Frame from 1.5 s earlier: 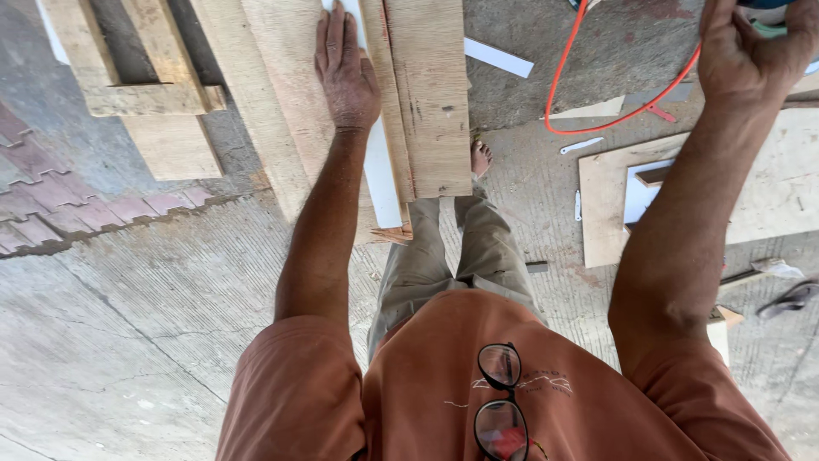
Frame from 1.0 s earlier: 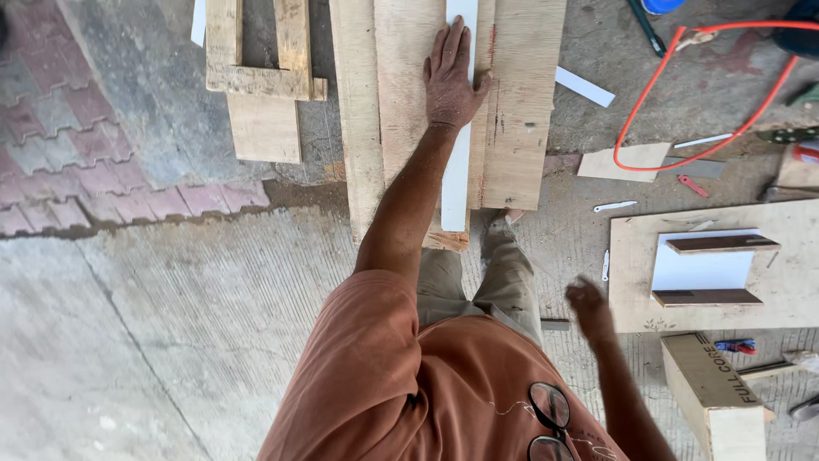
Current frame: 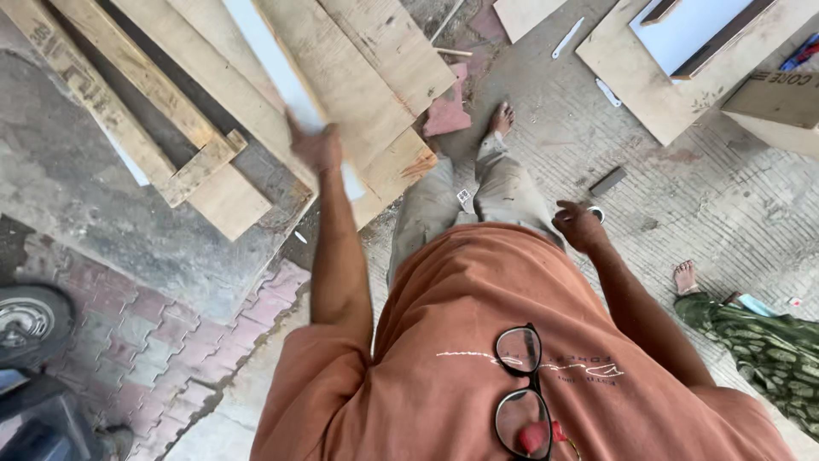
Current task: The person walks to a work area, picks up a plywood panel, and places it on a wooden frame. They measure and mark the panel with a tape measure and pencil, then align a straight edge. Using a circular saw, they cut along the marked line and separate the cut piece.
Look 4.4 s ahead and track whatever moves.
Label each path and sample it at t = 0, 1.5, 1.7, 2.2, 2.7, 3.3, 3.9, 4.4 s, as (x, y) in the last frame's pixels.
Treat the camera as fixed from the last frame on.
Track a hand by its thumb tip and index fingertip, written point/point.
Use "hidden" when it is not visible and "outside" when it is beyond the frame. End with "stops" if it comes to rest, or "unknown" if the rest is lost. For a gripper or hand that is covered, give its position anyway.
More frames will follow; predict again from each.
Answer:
long white laminated strip: (279, 67) (200, 102) stops
left hand: (335, 117)/(270, 93) (349, 152)/(321, 130) (365, 153)/(327, 126) (360, 159)/(325, 134) (362, 156)/(326, 129) (361, 157)/(324, 131) (364, 154)/(329, 124) (367, 158)/(329, 128)
right hand: (546, 215)/(552, 194) (561, 212)/(568, 194) (562, 212)/(570, 194) (558, 203)/(566, 187) (562, 200)/(570, 182) (564, 200)/(572, 183) (568, 191)/(579, 171) (568, 196)/(576, 175)

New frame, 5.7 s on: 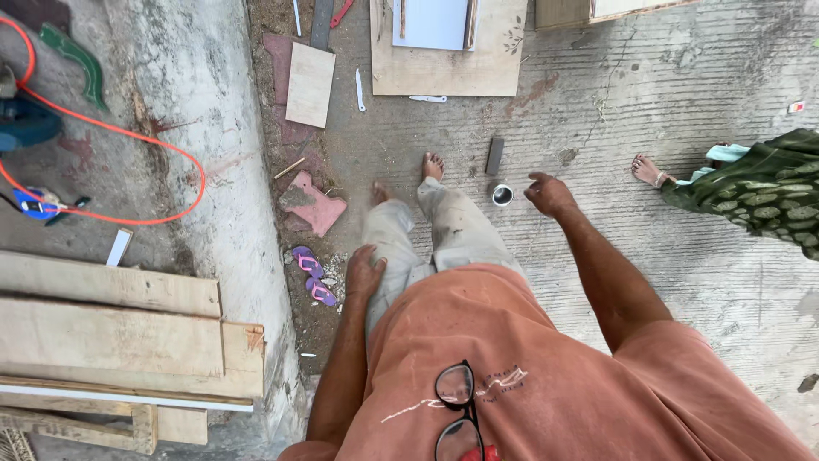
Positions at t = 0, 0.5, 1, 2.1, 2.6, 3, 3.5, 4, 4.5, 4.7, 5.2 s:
short brown plywood piece with black label: (471, 22) (471, 22) hidden (377, 167) (318, 247) (317, 283) (295, 295) (293, 327) (251, 394) (236, 394) (177, 397)
long narrow plywood plank: (96, 283) (96, 283) (96, 283) (96, 283) (96, 283) (96, 283) (96, 283) (96, 283) (112, 301) (87, 293) (31, 335)
left hand: (386, 258)/(375, 243) (410, 231)/(385, 209) (419, 223)/(396, 199) (319, 217)/(321, 209) (281, 325)/(282, 318) (276, 345)/(272, 336) (258, 388)/(261, 368) (292, 406)/(292, 386) (269, 444)/(270, 427) (255, 442)/(256, 426) (205, 438)/(203, 423)
right hand: (524, 191)/(529, 174) (504, 150)/(512, 141) (482, 64)/(499, 66) (420, 136)/(416, 134) (337, 229)/(335, 221) (331, 252)/(338, 238) (280, 256)/(280, 243) (217, 275)/(231, 259) (164, 282)/(166, 266) (145, 263)/(156, 251) (153, 299)/(158, 318)

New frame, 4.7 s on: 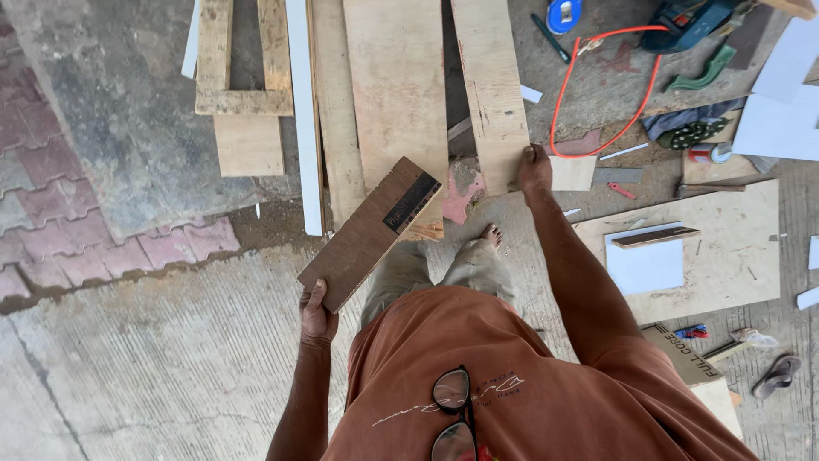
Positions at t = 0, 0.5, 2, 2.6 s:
short brown plywood piece with black label: (370, 234) (364, 177) (349, 124) (397, 112)
long narrow plywood plank: (491, 77) (512, 65) (423, 128) (437, 141)
left hand: (319, 272)/(324, 260) (320, 220)/(323, 204) (311, 166)/(334, 161) (416, 218)/(411, 202)
right hand: (525, 132)/(521, 131) (527, 167)/(495, 166) (492, 177)/(506, 151) (524, 313)/(538, 302)

